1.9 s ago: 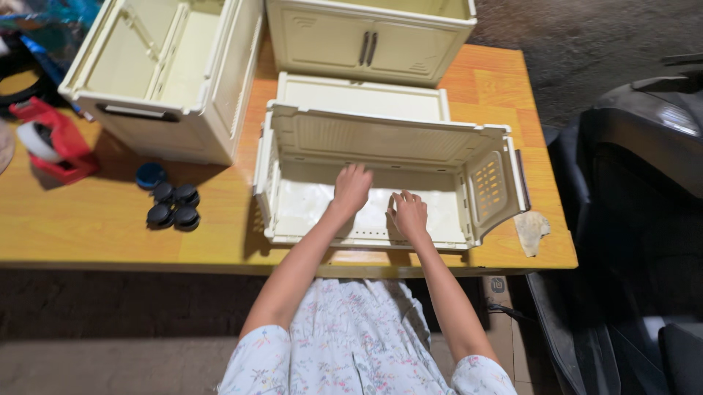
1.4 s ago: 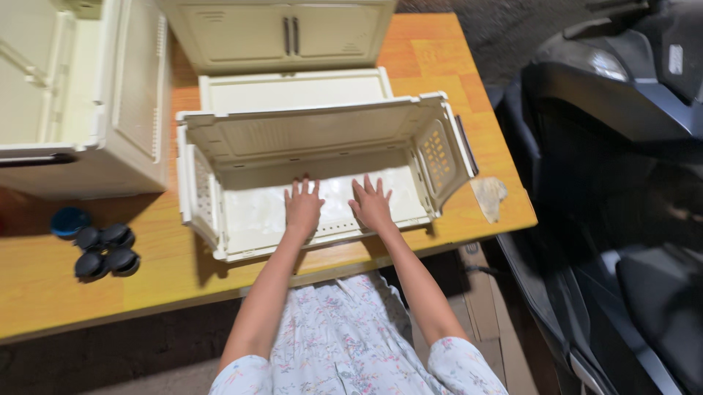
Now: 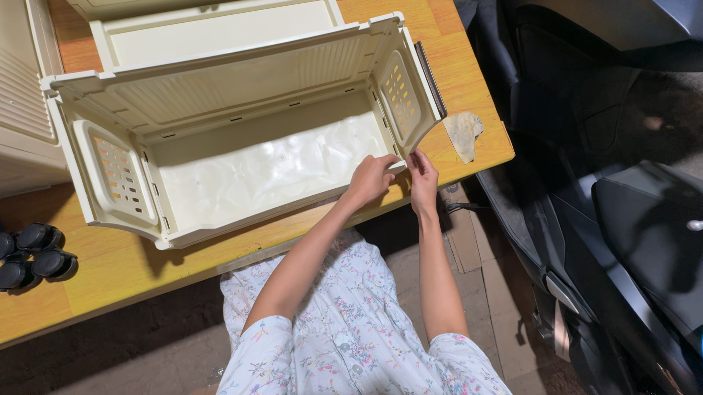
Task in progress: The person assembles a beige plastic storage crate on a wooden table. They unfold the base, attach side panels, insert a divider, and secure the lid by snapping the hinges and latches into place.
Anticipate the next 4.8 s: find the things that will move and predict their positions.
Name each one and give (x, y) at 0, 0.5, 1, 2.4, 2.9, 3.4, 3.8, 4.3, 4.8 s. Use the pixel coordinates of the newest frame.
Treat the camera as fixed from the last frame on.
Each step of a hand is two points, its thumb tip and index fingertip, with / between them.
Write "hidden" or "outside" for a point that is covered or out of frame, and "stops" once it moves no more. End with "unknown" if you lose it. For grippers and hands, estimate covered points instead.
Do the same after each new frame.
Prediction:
left hand: (390, 177)/(396, 160) (394, 176)/(399, 160) (402, 170)/(400, 161) (396, 175)/(394, 163) (374, 177)/(372, 175) (387, 172)/(384, 170) (386, 173)/(383, 169) (318, 191)/(311, 189) (221, 220)/(216, 214)
right hand: (410, 157)/(409, 146) (409, 156)/(409, 145) (408, 161)/(407, 148) (407, 168)/(411, 153) (406, 169)/(408, 162) (404, 171)/(405, 164) (400, 177)/(402, 165) (327, 177)/(325, 168) (227, 216)/(224, 210)

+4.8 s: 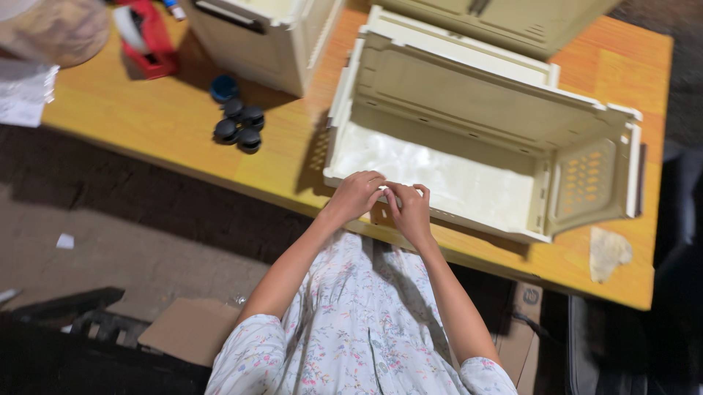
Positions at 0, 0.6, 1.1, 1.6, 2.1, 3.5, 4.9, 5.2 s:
beige open-front plastic crate with perforated side panels: (461, 148) (462, 139) (458, 136) (455, 137) (458, 136) (458, 137) (468, 139) (474, 136)
left hand: (382, 191)/(381, 185) (325, 163)/(325, 162) (326, 163)/(325, 163) (326, 163)/(326, 161) (325, 163)/(326, 163) (326, 172)/(326, 164) (319, 90)/(328, 77) (362, 21)/(367, 15)
right hand: (388, 191)/(386, 186) (334, 181)/(338, 169) (332, 177)/(336, 168) (333, 176)/(335, 168) (336, 179)/(338, 171) (340, 173)/(340, 169) (366, 139)/(368, 123) (396, 65)/(396, 38)

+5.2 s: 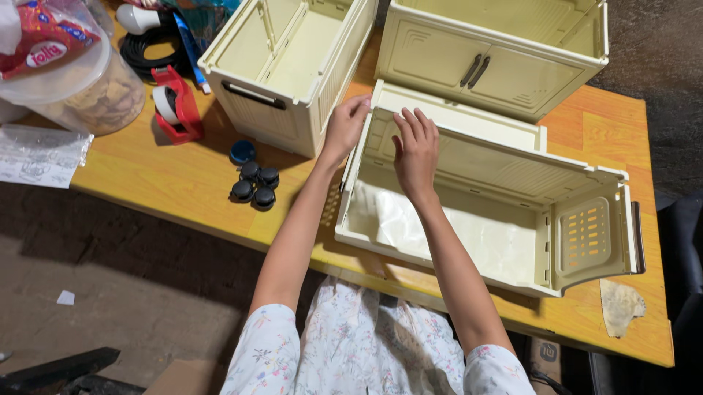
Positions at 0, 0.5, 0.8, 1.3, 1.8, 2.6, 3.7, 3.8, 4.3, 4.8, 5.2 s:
beige open-front plastic crate with perforated side panels: (470, 197) (466, 199) (466, 201) (467, 203) (468, 205) (459, 210) (459, 210) (457, 214) (455, 214) (511, 220) (559, 240)
left hand: (366, 101)/(370, 96) (371, 106)/(376, 110) (372, 106)/(379, 114) (369, 109)/(377, 123) (361, 135)/(369, 126) (413, 127)/(414, 114) (443, 244)/(432, 238) (441, 260)/(426, 259) (417, 269)/(426, 265) (449, 266)/(458, 265) (488, 291)/(503, 285)
right hand: (397, 137)/(396, 116) (390, 116)/(387, 111) (390, 123)/(391, 111) (382, 154)/(379, 134) (375, 179)/(369, 161) (457, 165)/(463, 148) (446, 264)/(452, 256) (446, 287)/(455, 273) (452, 284)/(461, 280) (482, 290)/(490, 285) (533, 311)/(542, 303)

